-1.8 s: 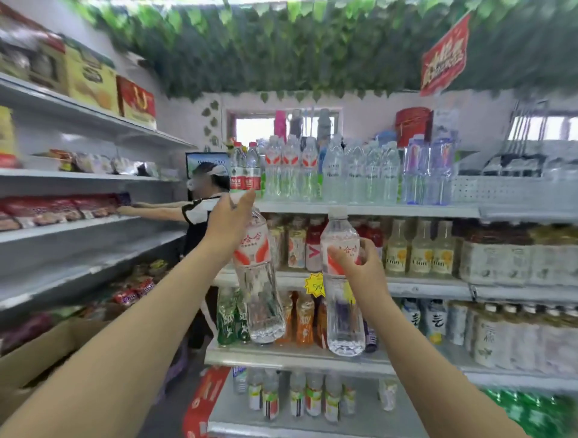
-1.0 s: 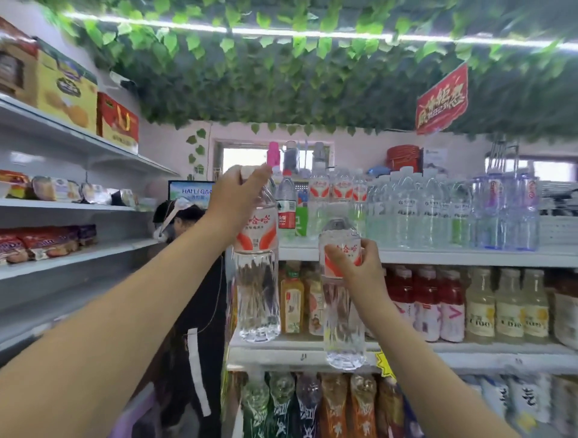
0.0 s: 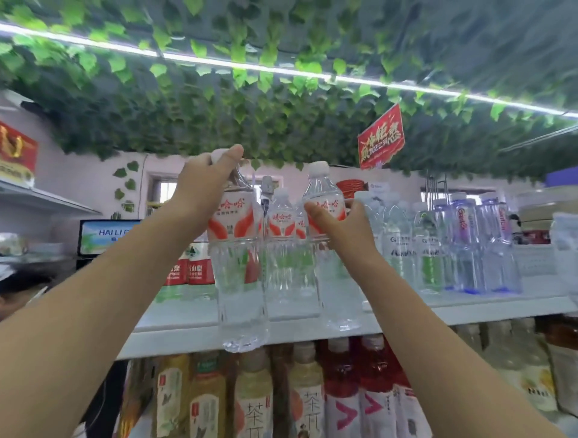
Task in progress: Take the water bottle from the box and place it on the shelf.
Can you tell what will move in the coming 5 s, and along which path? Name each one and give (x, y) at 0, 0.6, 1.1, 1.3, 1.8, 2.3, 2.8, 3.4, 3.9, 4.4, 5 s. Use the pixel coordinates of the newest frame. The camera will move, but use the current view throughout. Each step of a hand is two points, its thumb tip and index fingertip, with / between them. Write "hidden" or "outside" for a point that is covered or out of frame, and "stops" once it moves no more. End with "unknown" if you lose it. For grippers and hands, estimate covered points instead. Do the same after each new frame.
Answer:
white-capped Wahaha water bottle: (332, 246) (318, 244) (317, 244) (311, 244) stops
white-capped Wahaha water bottle: (237, 253) (244, 239) (247, 231) (245, 232) (249, 238) (241, 252) (237, 265) (248, 243) (242, 249) stops
left hand: (237, 142)/(236, 166) (254, 154)/(251, 175) (253, 146)/(255, 164) (253, 147)/(253, 164) (255, 146)/(252, 168) (244, 148)/(240, 174) (221, 153)/(242, 180) (211, 307)/(203, 313) (213, 311)/(205, 312) (209, 316)/(203, 312) (211, 311)/(203, 313)
right hand: (304, 201)/(331, 201) (307, 217)/(322, 218) (303, 263)/(326, 252) (300, 263)/(322, 252) (299, 269)/(320, 275) (278, 243)/(267, 249) (221, 279)/(234, 267) (237, 248)/(253, 241) (242, 276)/(257, 269) (238, 275)/(257, 282) (240, 277)/(263, 268)

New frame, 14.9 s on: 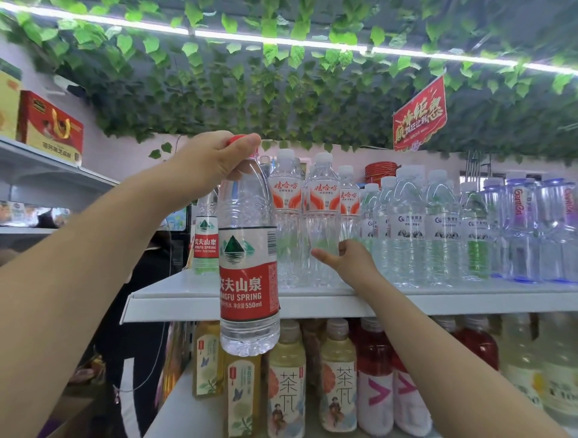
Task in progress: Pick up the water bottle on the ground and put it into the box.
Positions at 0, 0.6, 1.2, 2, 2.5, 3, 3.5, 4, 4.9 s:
red-capped Nongfu Spring water bottle: (248, 248) (316, 272) outside (203, 213) (196, 218) (195, 219) (194, 221) (193, 221) (206, 229)
left hand: (256, 131)/(257, 157) (354, 130)/(318, 163) (536, 186)/(419, 221) (173, 287)/(165, 279) (178, 286)/(171, 281) (177, 284)/(172, 279) (177, 285)/(172, 280) (172, 285)/(173, 276) (231, 367)/(202, 350)
right hand: (310, 247)/(342, 251) (393, 293)/(360, 261) outside (177, 238)/(203, 222) (180, 239)/(203, 233) (187, 257)/(202, 250) (186, 255)/(197, 251) (190, 267)/(204, 260) (326, 360)/(328, 310)

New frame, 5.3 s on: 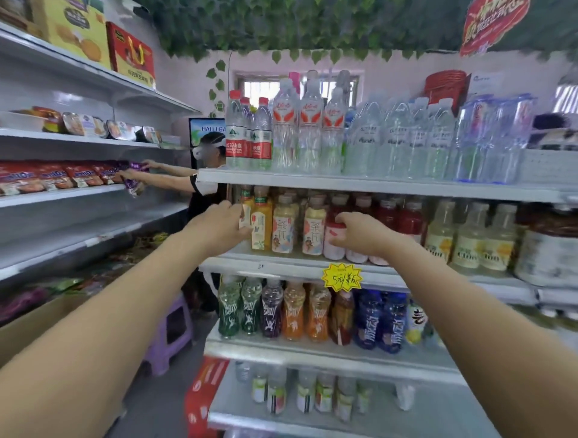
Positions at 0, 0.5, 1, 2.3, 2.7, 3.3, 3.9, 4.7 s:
white-capped Wahaha water bottle: hidden outside outside outside outside outside outside (177, 345)
red-capped Nongfu Spring water bottle: hidden outside outside outside outside outside outside (263, 382)
left hand: (253, 224)/(240, 214) (261, 309)/(250, 287) (262, 399)/(254, 382) outside outside outside outside (190, 271)/(188, 262)
right hand: (328, 238)/(335, 220) (340, 312)/(350, 294) (349, 423)/(357, 398) outside outside outside outside (248, 339)/(266, 320)

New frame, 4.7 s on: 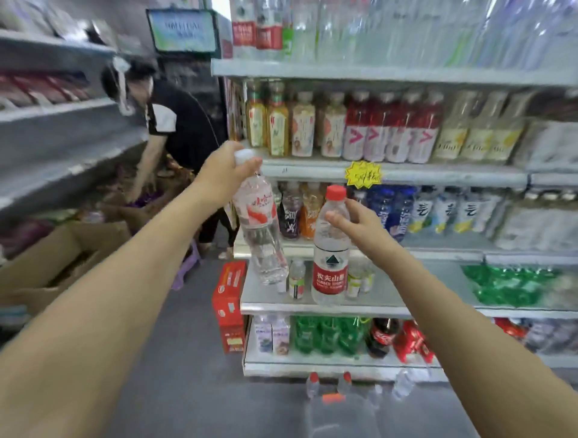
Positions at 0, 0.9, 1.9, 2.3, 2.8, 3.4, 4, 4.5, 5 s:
white-capped Wahaha water bottle: (259, 219) (149, 57) (201, 15) (196, 17) (201, 27) (197, 26) (198, 28) (200, 27) (271, 23)
red-capped Nongfu Spring water bottle: (331, 246) (280, 114) (268, 3) (264, 14) (269, 14) (272, 17) (268, 17) stops
left hand: (260, 154)/(249, 151) outside outside outside outside outside outside outside outside
right hand: (321, 210)/(326, 200) (260, 22)/(286, 30) outside outside (249, 20)/(277, 1) (261, 30)/(271, 29) (259, 31)/(269, 31) (243, 0)/(247, 8) (262, 45)/(266, 44)

